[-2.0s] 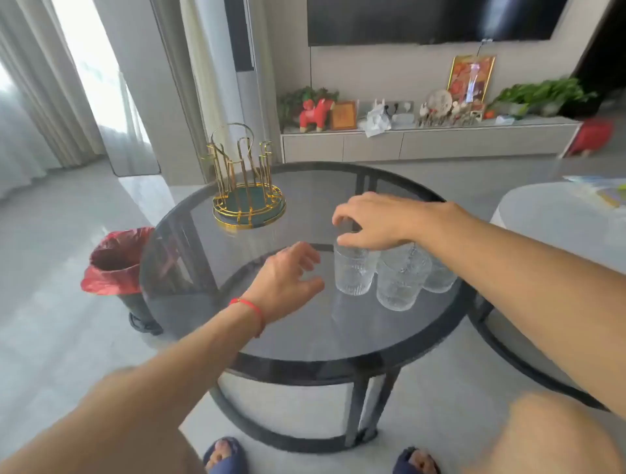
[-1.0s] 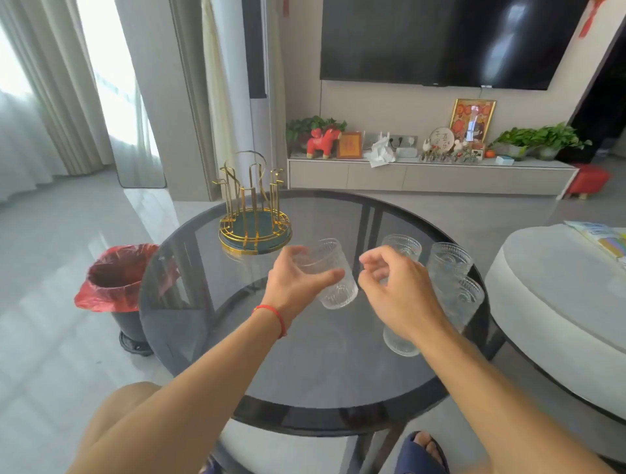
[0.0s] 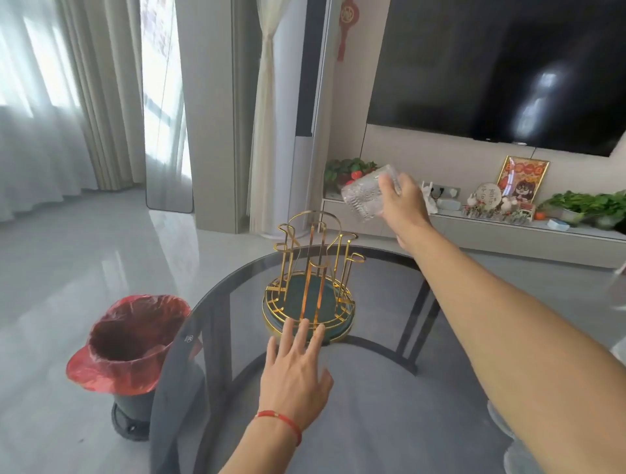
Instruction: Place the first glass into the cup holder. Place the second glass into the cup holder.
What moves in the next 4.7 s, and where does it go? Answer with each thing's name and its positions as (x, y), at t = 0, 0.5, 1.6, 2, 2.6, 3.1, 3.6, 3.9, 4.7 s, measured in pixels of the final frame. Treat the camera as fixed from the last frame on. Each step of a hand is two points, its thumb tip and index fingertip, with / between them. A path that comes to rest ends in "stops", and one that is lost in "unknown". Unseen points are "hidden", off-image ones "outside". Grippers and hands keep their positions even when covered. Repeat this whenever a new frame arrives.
clear ribbed glass: (371, 192) (317, 229) (315, 241) stops
clear ribbed glass: outside outside outside outside outside (416, 286) (369, 216) (354, 228) (345, 256)
left hand: (327, 364)/(322, 320) (326, 358)/(321, 313) (352, 381)/(353, 333) outside/(425, 434) (374, 426)/(369, 393) (333, 376)/(333, 322) (319, 362)/(317, 317) (314, 361)/(311, 308) (318, 366)/(312, 313)
right hand: (384, 173)/(391, 177) (310, 218)/(319, 202) (398, 256)/(385, 257) outside outside/(497, 472) (405, 283)/(418, 263) (356, 211)/(386, 191) (340, 226)/(364, 199) (341, 250)/(354, 224)

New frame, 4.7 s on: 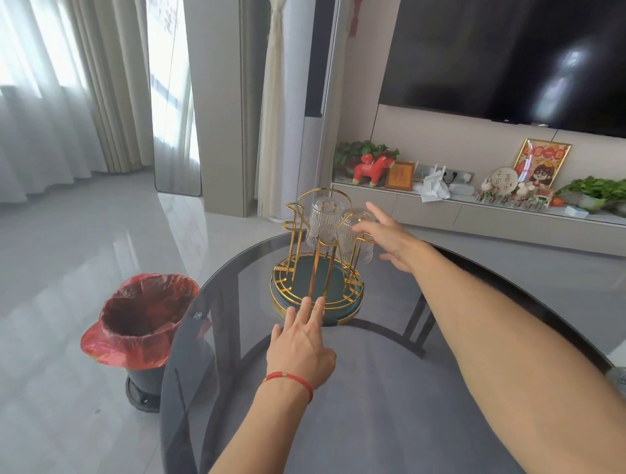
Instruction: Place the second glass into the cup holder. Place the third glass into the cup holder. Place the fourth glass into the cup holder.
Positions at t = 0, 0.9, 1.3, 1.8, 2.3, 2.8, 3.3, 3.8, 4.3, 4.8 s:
clear ribbed glass: hidden outside (569, 473) (417, 378) (354, 203) (295, 169) (291, 210) (289, 226) stops
left hand: (327, 344)/(321, 292) (449, 456)/(445, 387) (434, 452)/(433, 389) (435, 376)/(392, 321) (322, 347)/(327, 300) (318, 339)/(322, 295) (318, 339)/(322, 295) (317, 339)/(321, 296) (336, 347)/(337, 306) (438, 438)/(438, 369)
right hand: (351, 229)/(365, 203) outside/(542, 435) (583, 454)/(531, 420) (401, 409)/(396, 321) (343, 193)/(375, 163) (281, 165)/(313, 138) (278, 208)/(301, 190) (283, 221)/(301, 191) (350, 219)/(353, 192) (504, 391)/(494, 352)

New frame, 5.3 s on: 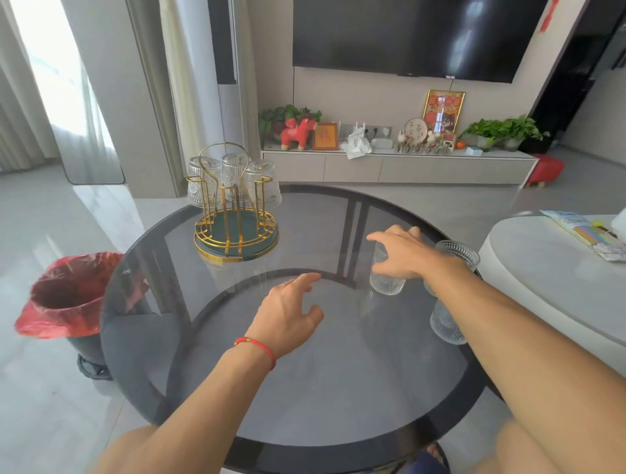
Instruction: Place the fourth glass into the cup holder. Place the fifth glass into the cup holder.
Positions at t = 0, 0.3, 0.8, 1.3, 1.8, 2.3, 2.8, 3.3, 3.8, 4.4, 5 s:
clear ribbed glass: (388, 270) (346, 281) (296, 266) (287, 167) (254, 174) (259, 196) stops
clear ribbed glass: (450, 321) (450, 321) (450, 321) (450, 321) (450, 321) (450, 321) (450, 321) (461, 320) (379, 302) (272, 242) (194, 137)
left hand: (317, 305)/(317, 274) (311, 289)/(309, 281) (281, 242)/(271, 234) (254, 274)/(252, 235) (249, 273)/(247, 237) (253, 274)/(249, 238) (281, 269)/(287, 243) (346, 309)/(356, 283) (355, 292)/(352, 292) (272, 236)/(263, 228) (238, 270)/(241, 244)
right hand: (376, 267)/(370, 235) (329, 277)/(335, 257) (285, 264)/(291, 247) (265, 168)/(296, 145) (238, 180)/(262, 148) (248, 205)/(272, 173) (314, 238)/(316, 218) (442, 295)/(485, 281) (380, 283)/(392, 274) (258, 258)/(277, 220) (179, 128)/(214, 105)

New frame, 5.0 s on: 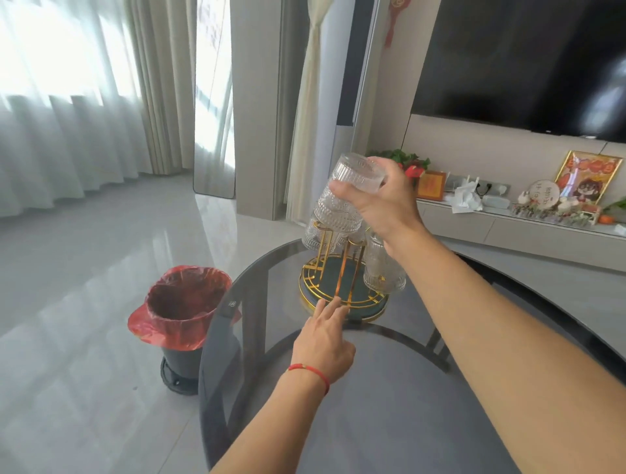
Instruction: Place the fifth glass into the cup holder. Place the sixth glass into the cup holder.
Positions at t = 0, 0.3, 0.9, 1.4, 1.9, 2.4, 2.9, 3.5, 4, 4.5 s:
clear ribbed glass: (348, 193) (331, 215) (319, 249) stops
clear ribbed glass: outside outside outside outside outside (599, 428) (405, 331) (368, 226) (356, 250) (351, 263)
left hand: (343, 338)/(349, 306) (344, 341)/(346, 305) (342, 347)/(347, 306) (379, 349)/(375, 304) (455, 414)/(456, 350) (494, 431)/(483, 384) (424, 342)/(390, 293) (340, 296)/(343, 314) (359, 328)/(352, 309) (350, 346)/(347, 309)
right hand: (331, 181)/(366, 158) (317, 203)/(352, 183) (306, 240)/(339, 225) (374, 256)/(380, 241) (609, 425)/outside (599, 425)/(611, 385) (388, 359)/(406, 294) (351, 223)/(383, 181) (338, 243)/(366, 214) (334, 255)/(361, 234)

